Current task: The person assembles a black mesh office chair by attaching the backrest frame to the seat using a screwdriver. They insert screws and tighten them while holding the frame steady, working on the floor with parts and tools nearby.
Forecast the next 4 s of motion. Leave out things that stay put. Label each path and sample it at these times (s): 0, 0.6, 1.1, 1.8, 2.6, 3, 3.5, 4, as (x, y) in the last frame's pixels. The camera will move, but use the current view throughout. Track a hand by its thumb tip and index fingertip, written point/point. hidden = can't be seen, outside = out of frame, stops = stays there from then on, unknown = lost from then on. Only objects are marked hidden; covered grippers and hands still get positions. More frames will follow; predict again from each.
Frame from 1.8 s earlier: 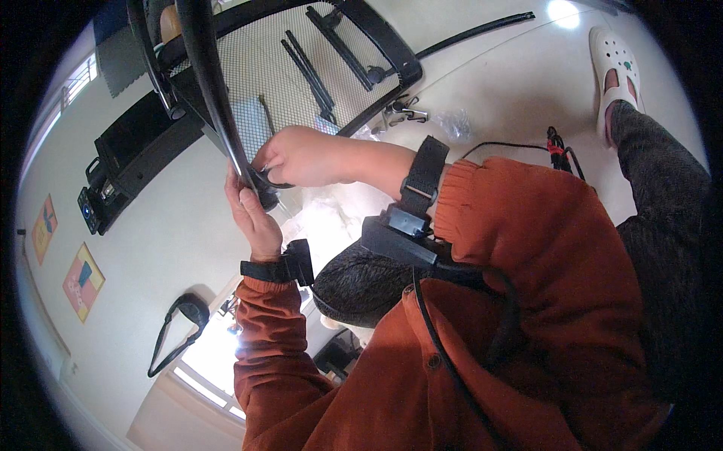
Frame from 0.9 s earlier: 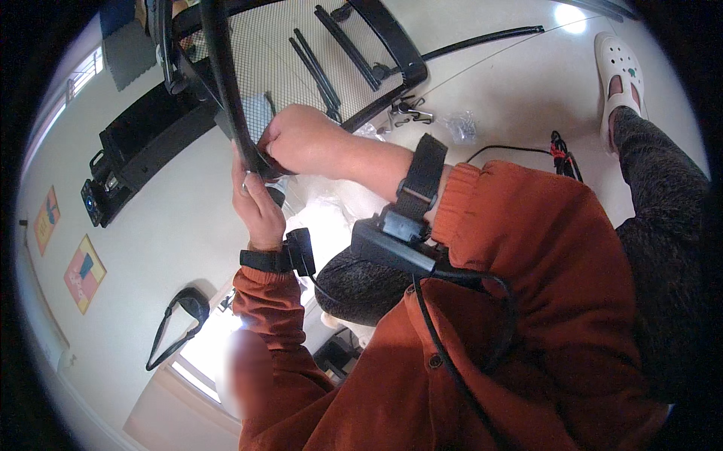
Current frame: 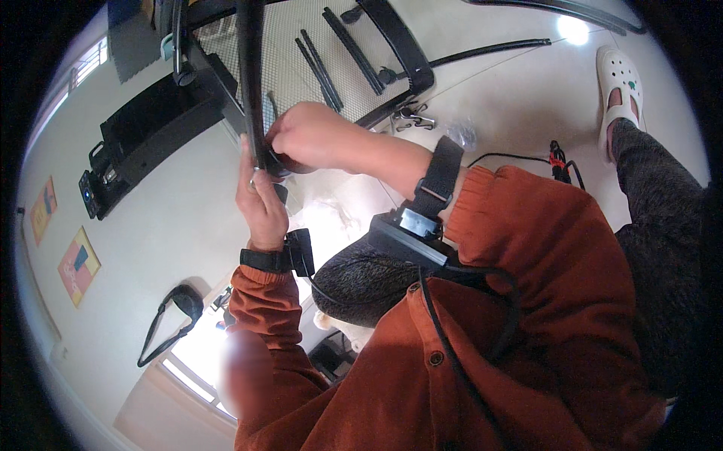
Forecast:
black mesh chair frame with attached tubes: (307, 65) (293, 71) (280, 70) (273, 72) (262, 73) (261, 82) (247, 89) (253, 81)
left hand: (259, 170)/(248, 143) (282, 168)/(262, 128) (286, 162)/(261, 124) (263, 178)/(258, 172) (262, 176)/(256, 177) (262, 174)/(258, 171) stops
right hand: (270, 148)/(275, 152) (284, 164)/(280, 158) (270, 146)/(286, 143) (274, 139)/(293, 140) (268, 138)/(306, 140) (307, 146)/(302, 138) (269, 112)/(295, 134) (277, 103)/(304, 123)

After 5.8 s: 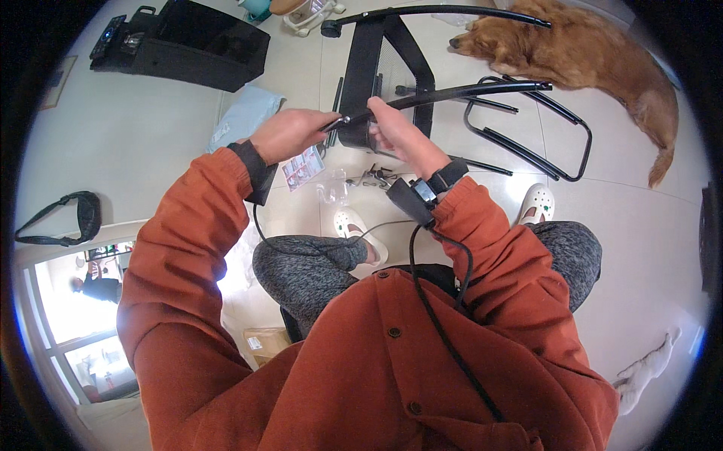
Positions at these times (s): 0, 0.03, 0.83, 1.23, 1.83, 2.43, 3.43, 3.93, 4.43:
black mesh chair frame with attached tubes: (385, 83) (385, 83) (386, 85) (384, 82) (381, 84) (373, 88) (377, 92) (370, 109) (416, 131)
silver hex key: (333, 123) (333, 124) (337, 123) (334, 115) (333, 116) (327, 109) (304, 113) (291, 141) hidden
small flat metal wrench: hidden hidden hidden hidden hidden (404, 99) (431, 110) (394, 129) (402, 159)
left hand: (321, 135)/(335, 118) (322, 135)/(337, 119) (319, 133)/(336, 121) (327, 126)/(331, 114) (329, 125)/(332, 113) (329, 114)/(324, 95) (334, 119)/(309, 108) (309, 141)/(293, 133) (353, 174)/(346, 157)
right hand: (369, 99)/(367, 121) (369, 99)/(368, 122) (369, 102)/(369, 125) (354, 116)/(362, 131) (387, 113)/(382, 117) (435, 104)/(435, 110) (425, 120)/(418, 117) (398, 135)/(394, 133) (404, 161)/(406, 163)

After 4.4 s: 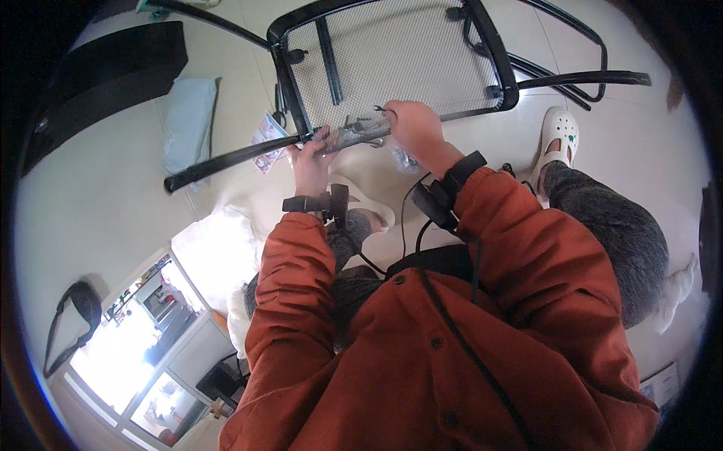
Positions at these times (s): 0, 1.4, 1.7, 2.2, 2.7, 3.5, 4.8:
black mesh chair frame with attached tubes: (390, 65) (435, 66) (433, 66) (438, 71) stops
small flat metal wrench: (382, 109) (390, 132) (393, 133) (385, 137) (379, 133) (381, 135) hidden
left hand: (322, 146)/(305, 127) (379, 143)/(377, 134) (375, 146)/(374, 137) (370, 146)/(371, 139) stops
right hand: (387, 113)/(389, 114) (392, 134)/(391, 135) (399, 134)/(395, 132) (386, 141)/(391, 137) (382, 141)/(386, 139) (382, 143)/(385, 142) (391, 143)/(392, 140)

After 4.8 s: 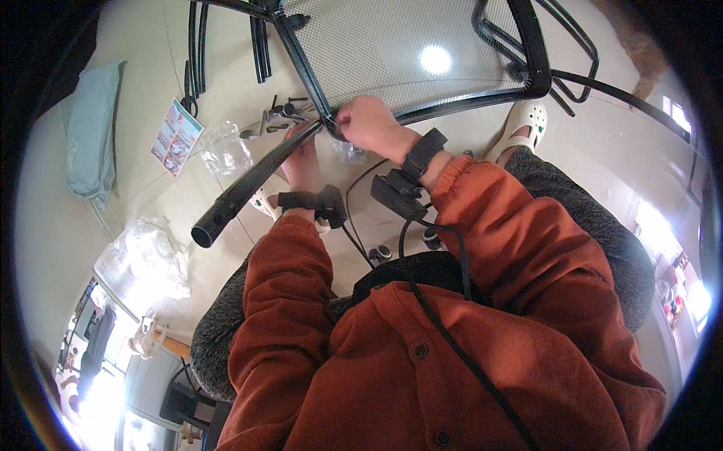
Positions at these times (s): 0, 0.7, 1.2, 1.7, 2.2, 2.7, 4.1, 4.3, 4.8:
black mesh chair frame with attached tubes: (409, 45) (407, 48) (416, 50) (416, 32) (437, 35) (527, 95) (615, 140) (618, 137) (607, 115)
silver hex key: hidden hidden hidden hidden (271, 153) (356, 171) (555, 166) (549, 148) (536, 137)
small flat metal wrench: hidden (335, 117) (342, 120) (334, 109) (313, 116) hidden hidden hidden hidden
left hand: (311, 130)/(307, 126) (312, 125)/(317, 124) (319, 127)/(325, 129) (305, 114)/(315, 112) (261, 128)/(261, 140) (358, 194)/(339, 176) (535, 192)/(542, 171) (523, 183)/(542, 147) (495, 183)/(541, 123)
right hand: (340, 128)/(340, 123) (343, 124)/(342, 121) (345, 128)/(348, 126) (339, 110)/(339, 111) (326, 123)/(315, 113) (422, 169)/(396, 150) (625, 175)/(509, 167) (635, 168)/(526, 162) (519, 208)/(514, 145)

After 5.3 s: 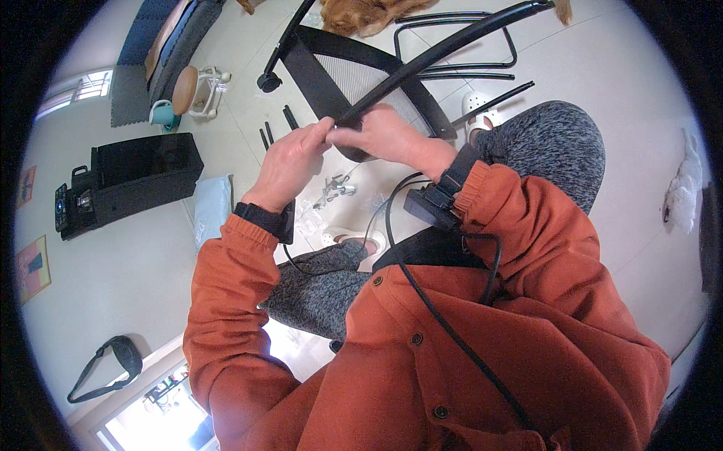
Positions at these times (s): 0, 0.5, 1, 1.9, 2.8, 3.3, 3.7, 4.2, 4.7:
silver hex key: (323, 129) (319, 132) (321, 133) (325, 123) (325, 125) (325, 125) (326, 130) (331, 142) (335, 145)
left hand: (324, 147)/(330, 125) (321, 147)/(318, 123) (312, 146)/(315, 136) (319, 138)/(318, 128) (319, 141)/(314, 139) (320, 139)/(315, 143) (328, 139)/(334, 155) (326, 151)/(328, 128) (323, 146)/(330, 130)
right hand: (327, 135)/(349, 131) (343, 109)/(352, 121) (339, 106)/(354, 127) stops

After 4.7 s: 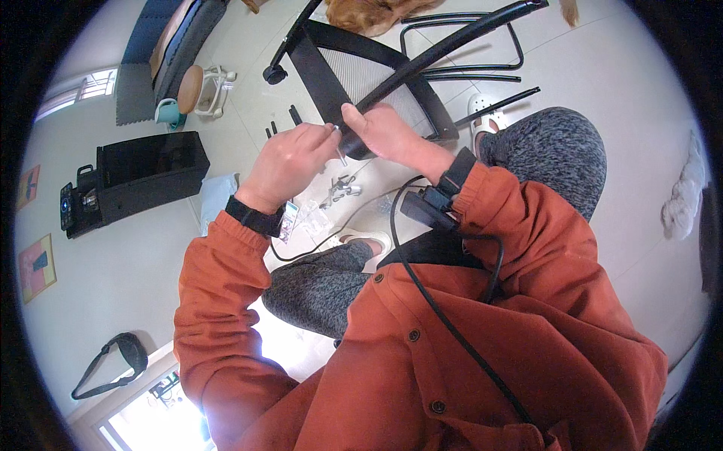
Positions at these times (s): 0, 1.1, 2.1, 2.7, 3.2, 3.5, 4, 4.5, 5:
silver hex key: (339, 151) (342, 123) (324, 121) (330, 131) (335, 145) (334, 149) (330, 133) (333, 118) (324, 100)
left hand: (327, 152)/(333, 137) (338, 131)/(333, 127) (312, 122)/(323, 107) (322, 121)/(340, 140) (334, 134)/(334, 144) (330, 138)/(327, 143) (325, 141)/(326, 126) (328, 124)/(321, 124) (328, 107)/(314, 124)

